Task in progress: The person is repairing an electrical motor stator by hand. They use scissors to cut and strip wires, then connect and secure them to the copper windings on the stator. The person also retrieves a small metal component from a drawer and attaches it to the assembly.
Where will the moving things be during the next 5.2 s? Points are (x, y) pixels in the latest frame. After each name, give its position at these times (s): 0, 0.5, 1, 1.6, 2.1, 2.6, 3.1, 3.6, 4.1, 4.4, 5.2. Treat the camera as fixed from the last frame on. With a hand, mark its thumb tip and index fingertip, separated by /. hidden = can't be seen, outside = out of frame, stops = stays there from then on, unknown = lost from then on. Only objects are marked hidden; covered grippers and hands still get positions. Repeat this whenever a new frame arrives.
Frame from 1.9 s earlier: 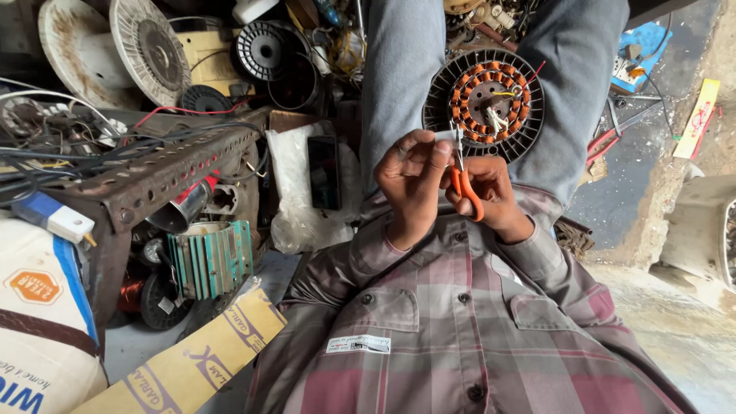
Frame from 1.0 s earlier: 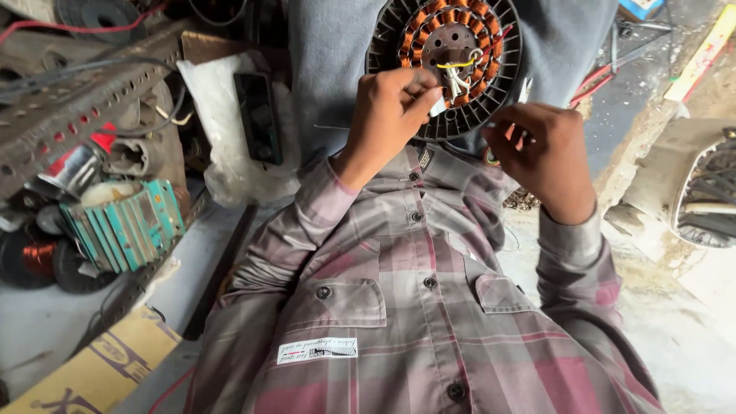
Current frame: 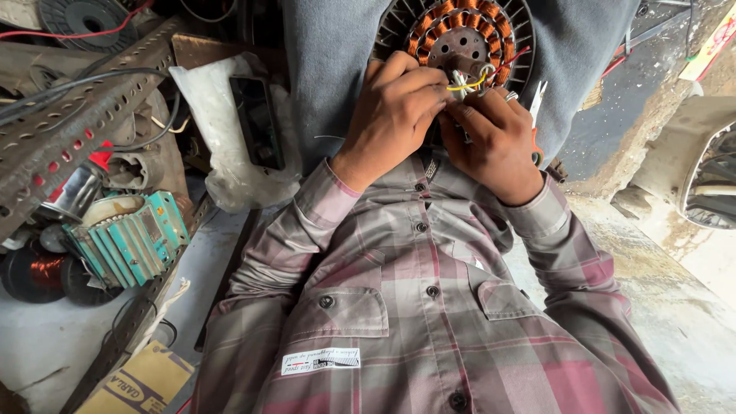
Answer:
left hand: (442, 101)/(445, 94) (455, 116)/(447, 101) (458, 110)/(452, 92) (453, 102)/(452, 85) (454, 91)/(447, 92) (456, 90)/(446, 92) (453, 87)/(442, 91) (457, 90)/(445, 90) (457, 89)/(445, 91) (456, 90)/(445, 93) (449, 83)/(442, 82)
right hand: (448, 120)/(450, 106) (492, 100)/(498, 90) (486, 99)/(487, 87) (481, 104)/(483, 88) (478, 103)/(479, 79) (473, 100)/(483, 91) (473, 111)/(481, 91) (477, 107)/(485, 92) (478, 106)/(482, 99) (480, 102)/(485, 96) (463, 96)/(478, 79)

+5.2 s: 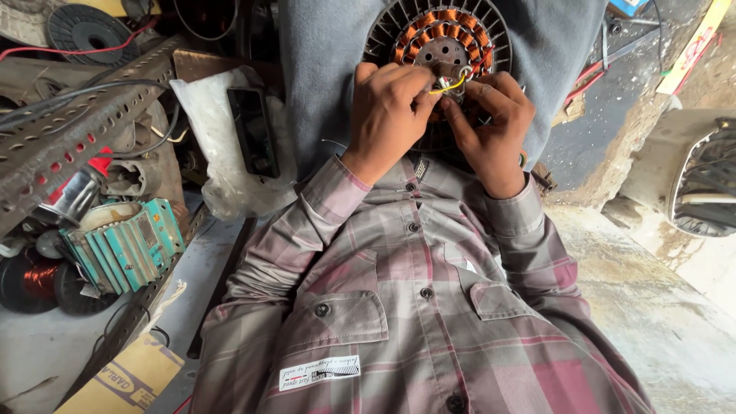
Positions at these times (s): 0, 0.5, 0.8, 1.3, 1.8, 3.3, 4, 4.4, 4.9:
copper-wound motor stator: (443, 62) (442, 62) (440, 60) (439, 60) (448, 66) (486, 156) (514, 149) (525, 135) (499, 117)
left hand: (435, 91)/(427, 89) (440, 89)/(433, 90) (434, 97)/(420, 103) (434, 101)/(436, 95) (478, 84)/(489, 49) (465, 109)/(477, 91) (474, 144)/(502, 160) (490, 131)/(522, 143) (446, 123)/(472, 114)
right hand: (448, 102)/(461, 86) (446, 100)/(460, 89) (446, 97)/(457, 87) (444, 97)/(456, 86) (511, 116)/(513, 102) (514, 191)/(496, 188) (556, 158)/(537, 158) (564, 135)/(558, 151) (533, 103)/(532, 113)

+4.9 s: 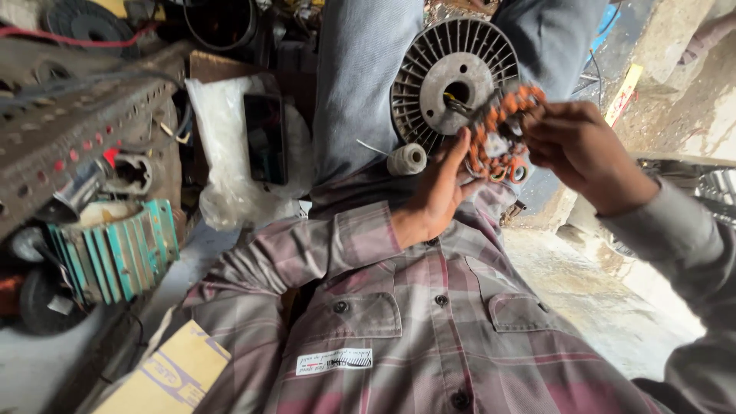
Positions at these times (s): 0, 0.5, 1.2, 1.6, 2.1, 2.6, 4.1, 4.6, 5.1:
copper-wound motor stator: (506, 133) (468, 97) (470, 93) (472, 93) (470, 93) (471, 93) (467, 101) stops
left hand: (463, 135)/(476, 132) (462, 90)/(473, 66) (466, 71)/(460, 71) (469, 67)/(465, 67) (473, 74)/(469, 66) (473, 75)/(472, 66) (453, 101)/(450, 107) (458, 99)/(446, 104) (453, 93)/(464, 27)
right hand: (535, 123)/(536, 130) (474, 85)/(473, 93) (489, 86)/(491, 81) (499, 94)/(504, 88) (480, 75)/(483, 74) (487, 75)/(490, 68) (486, 113)/(477, 93) (484, 109)/(470, 90) (479, 105)/(466, 82)

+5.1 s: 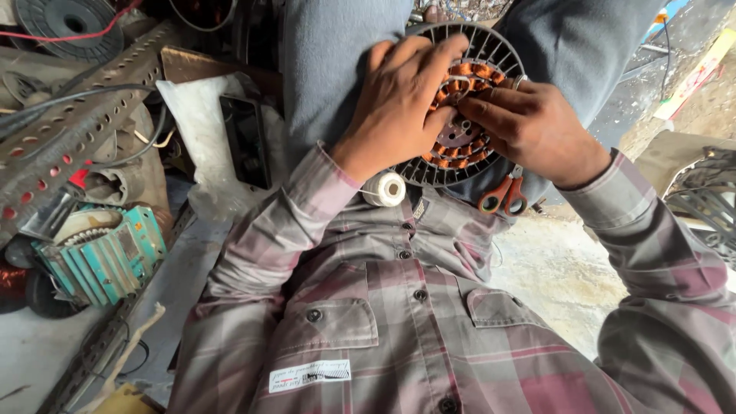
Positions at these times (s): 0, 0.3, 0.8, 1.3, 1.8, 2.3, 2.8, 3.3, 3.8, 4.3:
left hand: (448, 107)/(459, 38) (446, 75)/(467, 28) (437, 73)/(454, 7) (443, 79)/(461, 15) (447, 79)/(463, 23) (449, 80)/(462, 36) (458, 77)/(468, 35) (466, 78)/(476, 27) (466, 77)/(478, 27) (469, 74)/(481, 17)
right hand: (476, 125)/(459, 101) (488, 110)/(472, 107) (457, 66)/(458, 54) (500, 69)/(504, 65) (493, 73)/(494, 65) (489, 65)/(522, 47) (503, 67)/(500, 59) (509, 67)/(509, 61) (509, 74)/(506, 71) (507, 87)/(503, 79)

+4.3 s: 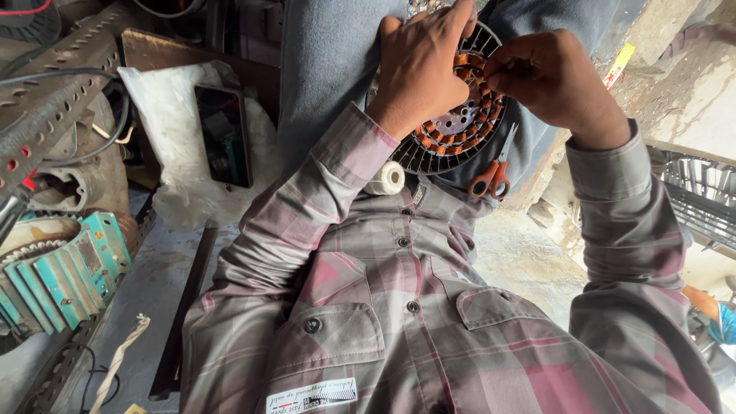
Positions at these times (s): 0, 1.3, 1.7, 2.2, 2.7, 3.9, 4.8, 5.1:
left hand: (452, 68)/(469, 13) (487, 95)/(477, 74) (465, 86)/(459, 79) (466, 87)/(456, 81) (469, 85)/(461, 68) (457, 87)/(451, 81) (469, 97)/(456, 86) (457, 102)/(457, 94)
right hand: (491, 79)/(487, 72) (487, 80)/(474, 84) (480, 80)/(467, 70) (487, 72)/(482, 73) (490, 70)/(493, 64) (482, 78)/(479, 83) (487, 85)/(487, 96) (489, 84)/(489, 98)

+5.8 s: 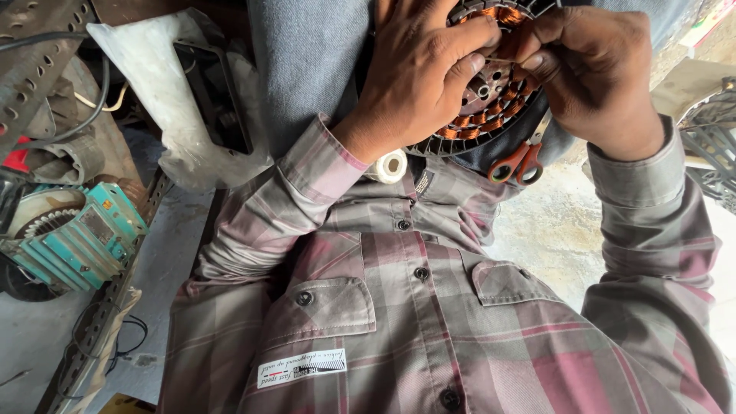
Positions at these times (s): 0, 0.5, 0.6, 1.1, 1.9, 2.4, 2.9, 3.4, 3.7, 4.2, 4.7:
orange-handled scissors: (527, 151) (527, 151) (527, 151) (527, 151) (527, 151) (527, 151) (527, 151) (527, 151) (527, 151) (527, 151) (507, 153)
copper-wound motor stator: (478, 76) (481, 73) (482, 73) (476, 80) (475, 78) (474, 78) (468, 77) (472, 80) (464, 77) (452, 58) (461, 65)
left hand: (473, 52)/(484, 36) (483, 50)/(497, 27) (476, 58)/(491, 36) (484, 48)/(484, 40) (492, 92)/(481, 42) (478, 55)/(482, 49) (428, 112)/(436, 106) (441, 143)/(472, 11) (402, 89)/outside (459, 22)/(482, 7) (416, 95)/(423, 71)
right hand: (524, 39)/(526, 59) (535, 50)/(531, 52) (534, 48)/(530, 53) (518, 54)/(515, 54) (517, 48)/(507, 50) (505, 34)/(510, 42) (512, 44)/(518, 25) (538, 40)/(546, 5) (505, 96)/(553, 40) (496, 160)/(532, 134) (482, 172)/(519, 140)

